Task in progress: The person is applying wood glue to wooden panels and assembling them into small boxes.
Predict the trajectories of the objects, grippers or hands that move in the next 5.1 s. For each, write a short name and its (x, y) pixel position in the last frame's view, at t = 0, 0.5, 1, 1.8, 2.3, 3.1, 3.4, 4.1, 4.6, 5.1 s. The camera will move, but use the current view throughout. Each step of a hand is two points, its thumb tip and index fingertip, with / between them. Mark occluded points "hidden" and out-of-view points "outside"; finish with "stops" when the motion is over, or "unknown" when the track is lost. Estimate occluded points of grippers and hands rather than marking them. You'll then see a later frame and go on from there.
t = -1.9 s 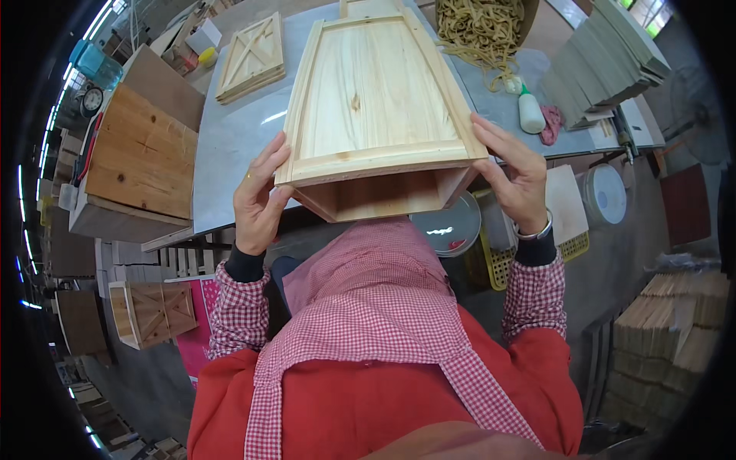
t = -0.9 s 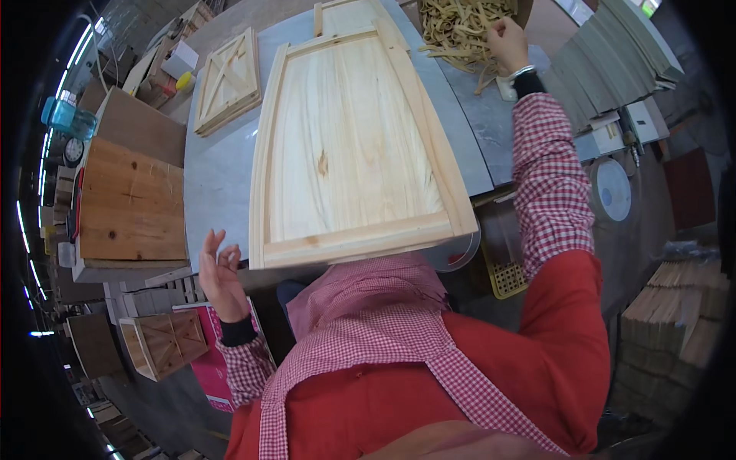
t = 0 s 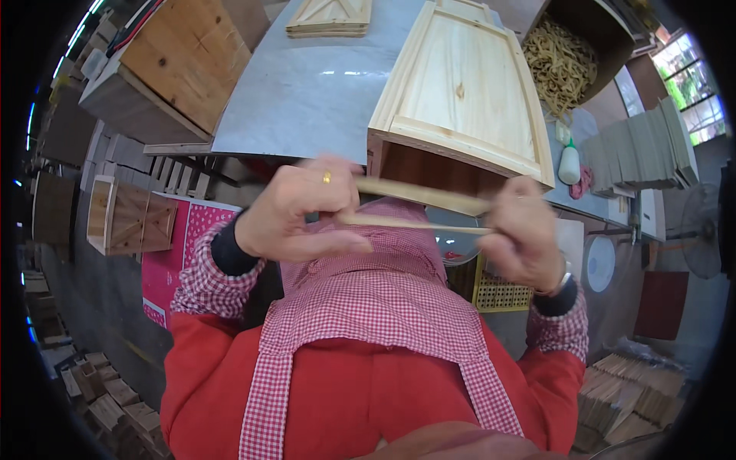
wooden box with framed panels: (462, 109) (462, 109) (462, 109) (459, 90) (462, 90) (458, 115) (456, 109) (455, 102) (462, 103) (462, 103)
tan rubber band: (419, 200) (458, 134) (456, 142) (454, 112) (462, 82) (426, 60) (452, 36) (471, 57) stops
tan rubber band: hidden hidden hidden hidden hidden hidden hidden hidden (575, 90) (492, 216)
left hand: (361, 251)/(335, 229) (333, 194)/(341, 177) (345, 186)/(361, 169) (532, 187)/(548, 175) (537, 193)/(553, 180) (380, 149)/(383, 110) (359, 149)/(368, 112) (355, 162)/(357, 124) (369, 146)/(354, 82) (477, 231)/(491, 200)
right hand: (483, 235)/(496, 235) (520, 224)/(523, 226) (506, 196)/(510, 183) (548, 114)/(550, 115) (541, 106)/(540, 106) (433, 61)/(435, 49) (452, 36)/(465, 37) (518, 88)/(520, 85) (579, 85)/(583, 86) (493, 215)/(500, 206)

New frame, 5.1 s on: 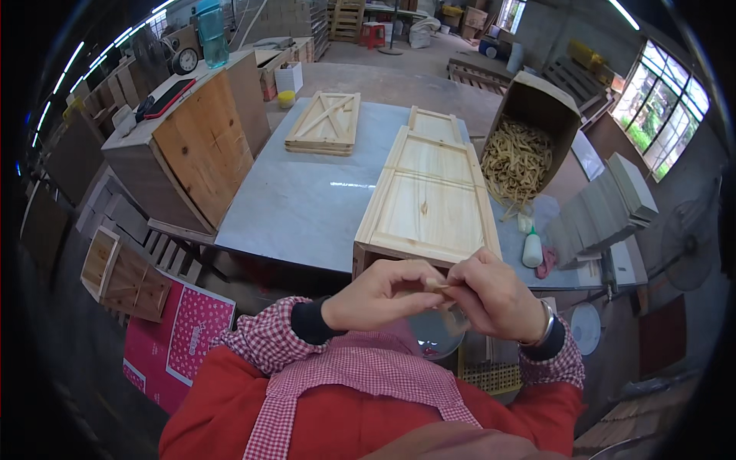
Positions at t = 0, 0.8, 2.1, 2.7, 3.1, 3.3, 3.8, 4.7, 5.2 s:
wooden box with framed panels: (428, 207) (428, 207) (428, 207) (437, 206) (436, 201) (435, 205) (430, 217) (430, 232) (402, 240)
tan rubber band: (446, 294) (417, 294) (441, 225) (389, 237) (382, 236) (378, 237) (409, 257) stops
left hand: (436, 307)/(446, 285) (337, 278)/(332, 268) (346, 290)/(354, 273) (377, 247)/(361, 242) (373, 246)/(360, 242) (373, 248)/(360, 244) (344, 250)/(346, 224) (378, 163)/(373, 171) (397, 131)/(386, 140)
right hand: (448, 294)/(451, 287) (504, 302)/(507, 306) (466, 299)/(466, 287) (379, 245)/(400, 230) (370, 245)/(396, 231) (373, 246)/(394, 234) (493, 253)/(508, 234) (487, 279)/(497, 252) (481, 164)/(472, 187)

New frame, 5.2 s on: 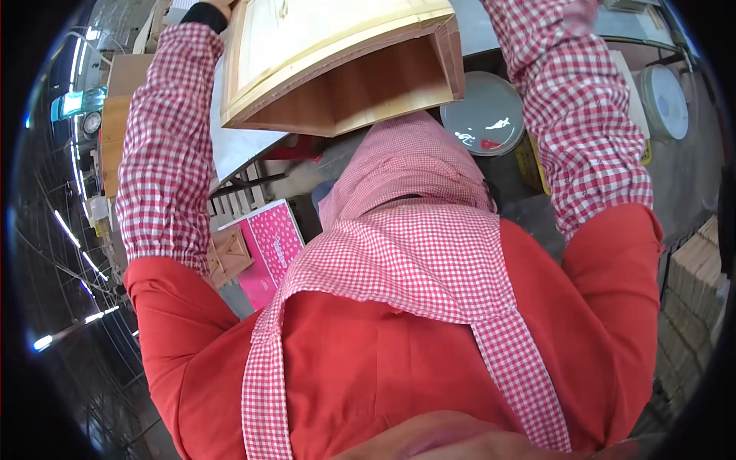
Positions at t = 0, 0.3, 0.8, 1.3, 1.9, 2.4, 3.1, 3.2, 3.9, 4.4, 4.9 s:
wooden box with framed panels: (343, 52) (324, 49) (215, 14) (205, 7) outside (158, 35) (225, 33) (230, 30) (194, 12) outside outside
tan rubber band: outside outside outside outside (290, 64) (283, 31) (300, 29) (305, 31) hidden hidden hidden
left hand: outside outside (166, 69)/(186, 55) (158, 94)/(182, 83) unknown
right hand: outside outside (301, 4)/outside (298, 13)/outside outside outside unknown

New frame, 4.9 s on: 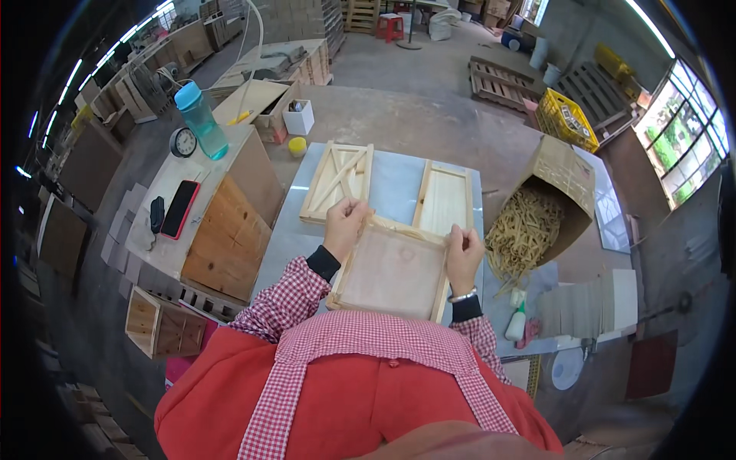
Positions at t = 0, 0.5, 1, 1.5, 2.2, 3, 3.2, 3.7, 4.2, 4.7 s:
wooden box with framed panels: (393, 267) (393, 267) (383, 277) (374, 272) (390, 274) (390, 274) (390, 274) (390, 274) (390, 274) (404, 268)
tan rubber band: hidden hidden hidden hidden (420, 236) (394, 258) (392, 298) (393, 311) (389, 298) hidden
left hand: (362, 200)/(364, 204) (364, 201)/(372, 202) (338, 200)/(350, 204) (335, 202)/(344, 206) (427, 249)/(429, 216) (326, 252)/(323, 250) (326, 303)/(324, 291) (335, 301)/(326, 293) (325, 263)/(326, 238) (387, 203)/(380, 209)
right hand: (456, 226)/(453, 239) (461, 217)/(459, 233) (440, 213)/(435, 221) (490, 297)/(487, 300) (428, 247)/(436, 242) (467, 273)/(484, 275) (458, 328)/(474, 315) (449, 320)/(460, 321) (438, 308)/(447, 295) (354, 287)/(369, 295)

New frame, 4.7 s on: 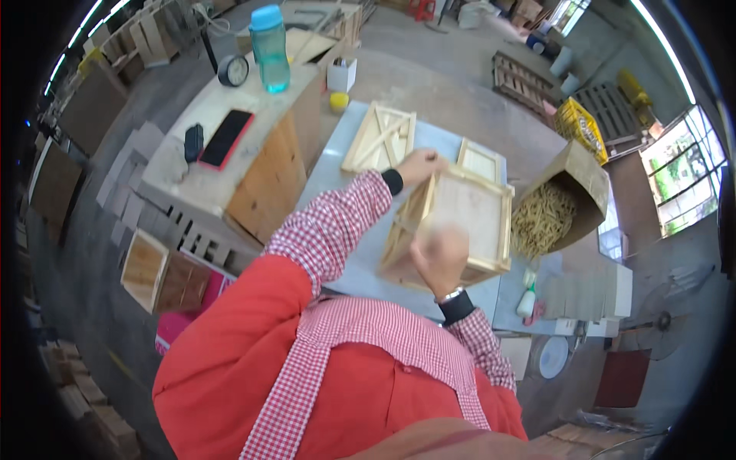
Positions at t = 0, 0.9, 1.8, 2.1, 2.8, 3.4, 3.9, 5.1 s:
wooden box with framed panels: (454, 228) (442, 224) (439, 222) (442, 223) (441, 228) (444, 219) (440, 219) (407, 211)
left hand: (447, 165)/(437, 169) (406, 204)/(404, 195) (406, 192)/(410, 192) (402, 196)/(401, 194) (407, 186)/(400, 196) (412, 183)/(406, 186) (419, 133)/(423, 145) (336, 200)/(341, 203)
right hand: (419, 237)/(435, 246) (484, 225)/(481, 211) (478, 236)/(481, 222) (494, 231)/(491, 223) (485, 244)/(488, 240) (491, 223)/(487, 221) (456, 272)/(442, 272) (455, 250)/(448, 253)

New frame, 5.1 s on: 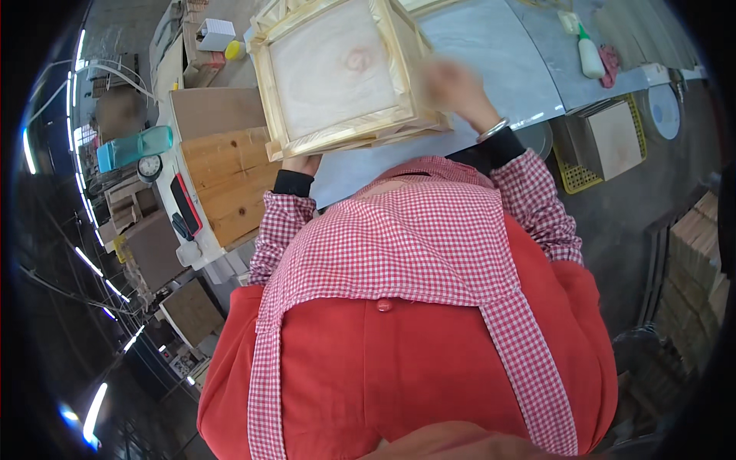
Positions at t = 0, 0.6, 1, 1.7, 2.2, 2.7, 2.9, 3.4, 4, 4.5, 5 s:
wooden box with framed panels: (345, 78) (340, 91) (340, 97) (375, 76) (354, 70) (346, 85) (350, 100) (367, 113) (368, 121) (361, 121) (359, 88)
left hand: (297, 127)/(307, 120) (281, 136)/(293, 127) (292, 128)/(305, 119) (297, 117)/(310, 100) (298, 76)/(315, 67) (270, 89)/(287, 79) (272, 94)/(282, 82) (228, 80)/(242, 67) (282, 88)/(299, 79) (262, 83)/(290, 81) (301, 102)/(313, 79)
right hand: (428, 67)/(430, 73) (430, 63)/(432, 64) (424, 55)/(428, 60) (457, 64)/(464, 76) (415, 27)/(432, 44) (403, 20)/(409, 34) (389, 18)/(398, 21) (450, 71)/(446, 79) (421, 43)/(424, 40) (426, 22)/(421, 6) (440, 83)/(439, 64)

